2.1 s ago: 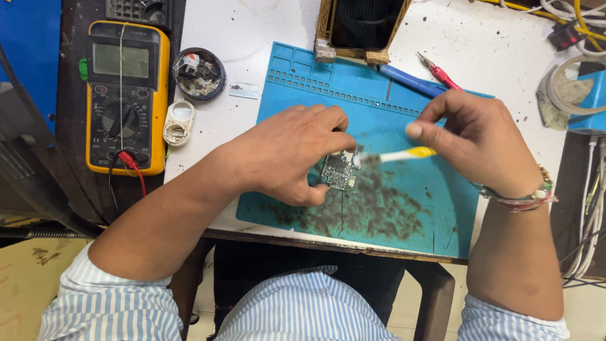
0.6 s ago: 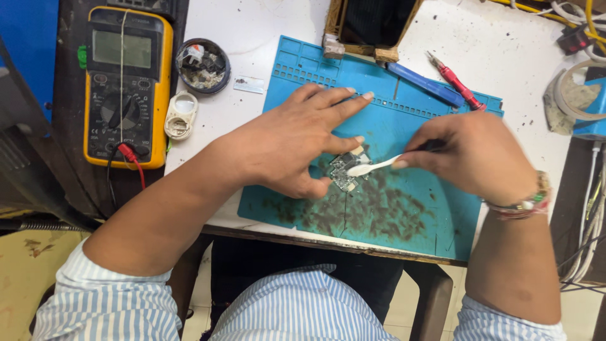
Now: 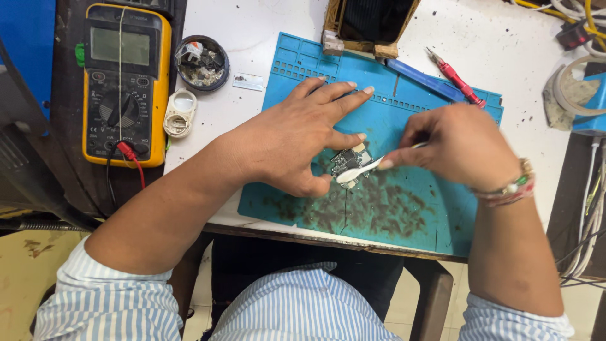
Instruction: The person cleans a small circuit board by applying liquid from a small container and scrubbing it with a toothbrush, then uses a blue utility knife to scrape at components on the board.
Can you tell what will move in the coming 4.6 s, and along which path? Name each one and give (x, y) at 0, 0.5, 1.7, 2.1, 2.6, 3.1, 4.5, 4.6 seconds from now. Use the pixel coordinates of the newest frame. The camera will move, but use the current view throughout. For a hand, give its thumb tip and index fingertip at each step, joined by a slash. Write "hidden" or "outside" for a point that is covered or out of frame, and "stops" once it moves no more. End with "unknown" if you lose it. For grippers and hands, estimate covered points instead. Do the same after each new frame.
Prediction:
white and yellow toothbrush: (388, 159) (385, 162) (381, 156) (395, 145) (390, 142) (382, 158) (400, 156) (398, 159)
left hand: (318, 183)/(358, 143) (323, 178)/(357, 144) (337, 193)/(358, 145) stops
right hand: (390, 164)/(412, 149) (391, 167)/(410, 150) (390, 156)/(410, 143) (389, 153)/(409, 140) (388, 152)/(408, 138) (392, 160)/(409, 148) (399, 164)/(416, 151) (395, 166)/(413, 153)

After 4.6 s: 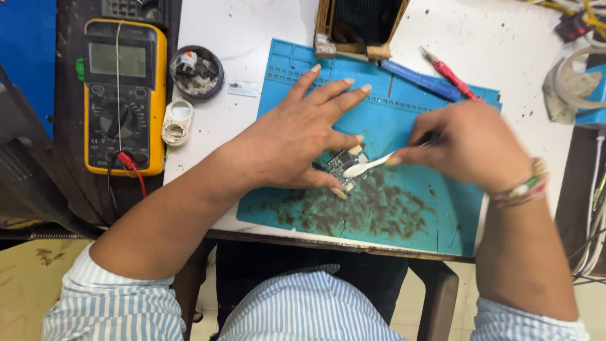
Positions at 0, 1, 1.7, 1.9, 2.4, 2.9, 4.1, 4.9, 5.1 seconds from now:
white and yellow toothbrush: (395, 155) (397, 140) (379, 160) (393, 150) (403, 146) (390, 156) (396, 143) (381, 154) (389, 151)
left hand: (334, 194)/(355, 142) (336, 193)/(356, 144) (335, 193)/(357, 143) (337, 194)/(358, 142) (338, 194)/(359, 140) (320, 182)/(356, 141) stops

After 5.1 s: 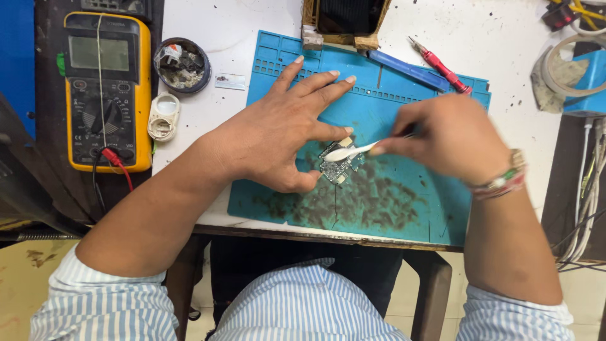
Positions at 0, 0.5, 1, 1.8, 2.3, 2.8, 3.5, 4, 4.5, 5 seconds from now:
white and yellow toothbrush: (378, 145) (385, 131) (365, 153) (382, 154) (387, 156) (379, 160) (384, 150) (388, 132) (369, 145) (378, 145)
right hand: (380, 154)/(398, 139) (380, 141)/(399, 127) (376, 155)/(391, 138) (380, 162)/(397, 146) (382, 167)/(400, 150) (381, 163)/(401, 148) (384, 157)/(401, 141) (384, 143)/(403, 127) (379, 148)/(398, 134) (386, 152)/(404, 136)

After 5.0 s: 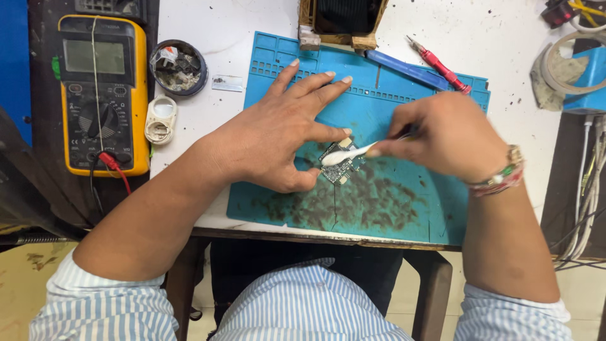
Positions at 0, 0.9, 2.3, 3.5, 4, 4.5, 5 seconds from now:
small circuit board: (340, 162) (340, 163) (341, 164) (339, 166) (341, 163) (331, 163) (325, 166)
white and yellow toothbrush: (375, 147) (373, 157) (370, 160) (361, 144) (400, 127) (390, 137) (404, 142)
left hand: (307, 178)/(341, 140) (309, 176)/(344, 143) (313, 173)/(342, 142) (330, 194)/(342, 139) (331, 189)/(336, 140) (314, 185)/(334, 142) (317, 187)/(324, 151)
right hand: (383, 154)/(401, 139) (384, 160)/(403, 146) (379, 167)/(396, 151) (368, 152)/(387, 138) (404, 132)/(419, 120) (392, 142)/(406, 132) (403, 144)/(421, 138)

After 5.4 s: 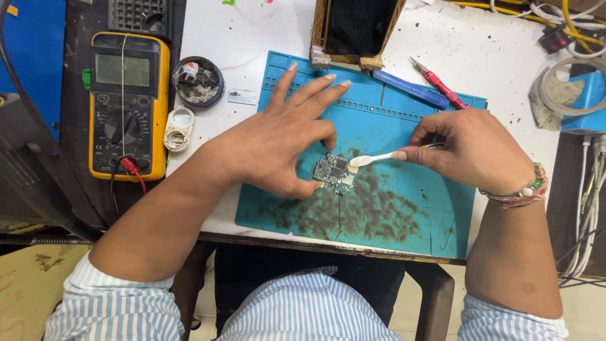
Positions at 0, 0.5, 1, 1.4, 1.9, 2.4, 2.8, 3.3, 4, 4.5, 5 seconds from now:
small circuit board: (334, 171) (335, 173) (333, 173) (334, 174) (334, 172) (337, 173) (334, 172) (343, 163) (338, 160) (335, 156) (335, 155)
white and yellow toothbrush: (401, 153) (371, 162) (379, 162) (371, 167) (401, 141) (439, 79) stops
blue utility knife: (410, 89) (410, 89) (410, 89) (410, 89) (410, 89) (407, 89) (415, 86) (416, 95) (417, 135) (412, 143) (406, 145)
left hand: (311, 188)/(320, 150) (311, 189)/(318, 155) (311, 189)/(320, 154) (310, 189)/(319, 155) (310, 190)/(324, 150) (312, 190)/(329, 154) (312, 185)/(335, 151) (315, 165)/(326, 137) (320, 182)/(324, 137) stops
right hand: (396, 158)/(414, 149) (377, 166)/(395, 155) (374, 167)/(394, 155) (374, 173)/(395, 160) (402, 142)/(423, 131) (399, 96)/(404, 87) (417, 89)/(418, 87) (432, 102)/(410, 87) (373, 135)/(373, 119) (363, 151)/(365, 146) (359, 154)/(362, 150)

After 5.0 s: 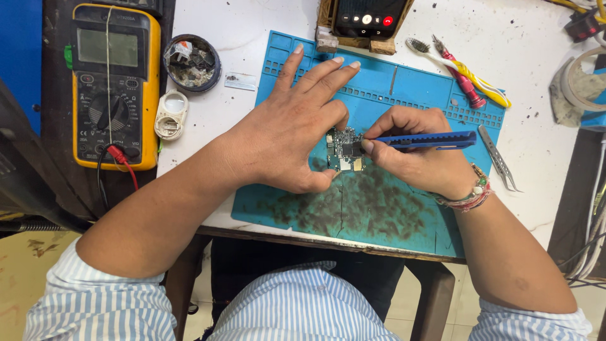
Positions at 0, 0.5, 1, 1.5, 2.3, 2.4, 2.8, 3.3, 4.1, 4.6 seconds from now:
blue utility knife: (420, 141) (421, 140) (421, 142) (423, 143) (420, 143) (420, 142) (420, 140) (419, 138) (421, 149) (419, 154)
wooden stand with smartphone: (364, 19) (364, 19) (364, 19) (364, 19) (361, 27) (363, 28) (368, 27) (379, 29) stops
left hand: (326, 176)/(331, 130) (325, 174)/(332, 129) (326, 173)/(333, 129) (329, 172)/(334, 120) (349, 173)/(358, 73) (352, 175)/(361, 68) (361, 189)/(376, 60) (346, 190)/(371, 99) (318, 173)/(333, 127) (314, 168)/(333, 135)
right hand: (369, 149)/(372, 144) (370, 151)/(372, 146) (371, 151)/(372, 146) (370, 151)/(373, 146) (369, 151)/(372, 145) (369, 151)/(371, 145) (371, 150)/(374, 143) (369, 149)/(371, 142) (369, 158)/(370, 152) (365, 163)/(367, 155)

